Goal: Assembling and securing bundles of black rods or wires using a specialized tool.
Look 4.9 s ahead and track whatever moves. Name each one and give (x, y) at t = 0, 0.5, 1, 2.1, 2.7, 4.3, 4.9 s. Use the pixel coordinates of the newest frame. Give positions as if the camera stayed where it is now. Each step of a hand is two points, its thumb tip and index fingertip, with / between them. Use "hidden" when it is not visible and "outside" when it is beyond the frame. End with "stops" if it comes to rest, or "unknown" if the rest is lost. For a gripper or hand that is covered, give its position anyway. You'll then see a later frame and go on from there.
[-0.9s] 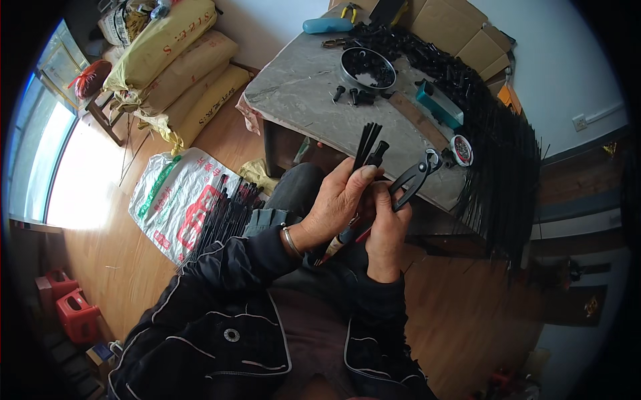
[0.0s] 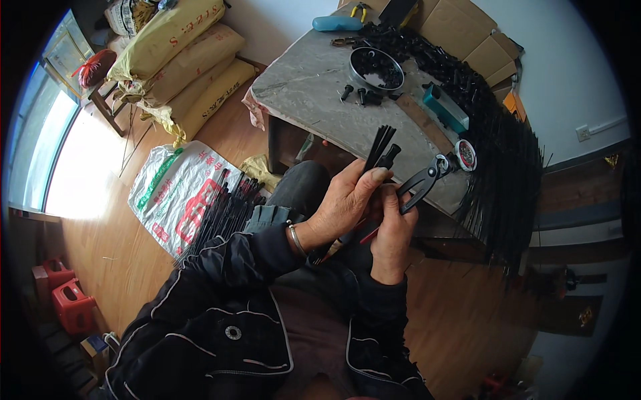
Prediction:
bundle of black rods with plastic sleeve: (363, 186) (364, 186) (363, 190) (371, 193) (376, 193) (374, 180) (376, 184)
red-handled pincers: (411, 196) (412, 196) (412, 191) (400, 253) (400, 252) (394, 241) (364, 238)
left hand: (379, 170)/(387, 175) (381, 171)/(385, 179) (384, 168)/(393, 189) (391, 172)/(396, 208) (393, 172)/(399, 212) (390, 152)/(393, 199) (389, 156)/(390, 201)
right hand: (390, 183)/(381, 189) (390, 184)/(381, 189) (391, 186)/(387, 190) (395, 258)/(377, 251) (393, 261)/(380, 261) (394, 240)/(366, 235) (362, 240)/(345, 225)

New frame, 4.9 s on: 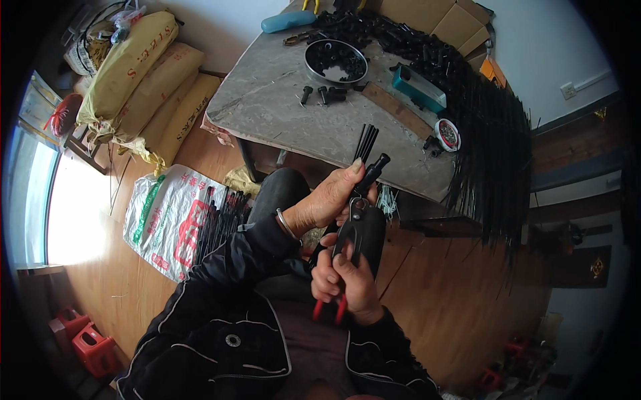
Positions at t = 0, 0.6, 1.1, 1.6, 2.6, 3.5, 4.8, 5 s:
red-handled pincers: (345, 252) (342, 253) (355, 255) (363, 253) (372, 257) (471, 148) (456, 123) (462, 121)
left hand: (358, 160)/(368, 205) (360, 157)/(364, 204) (363, 156)/(370, 203) (365, 158)/(371, 205) (368, 162)/(370, 208) (371, 152)/(377, 189) (368, 158)/(374, 187) (372, 163)/(376, 194)
right hand: (342, 255)/(323, 241) (343, 252)/(322, 235) (357, 255)/(332, 236) (365, 254)/(338, 238) (367, 251)/(351, 263) (466, 146)/(469, 145) (450, 125)/(454, 126) (455, 124)/(456, 124)

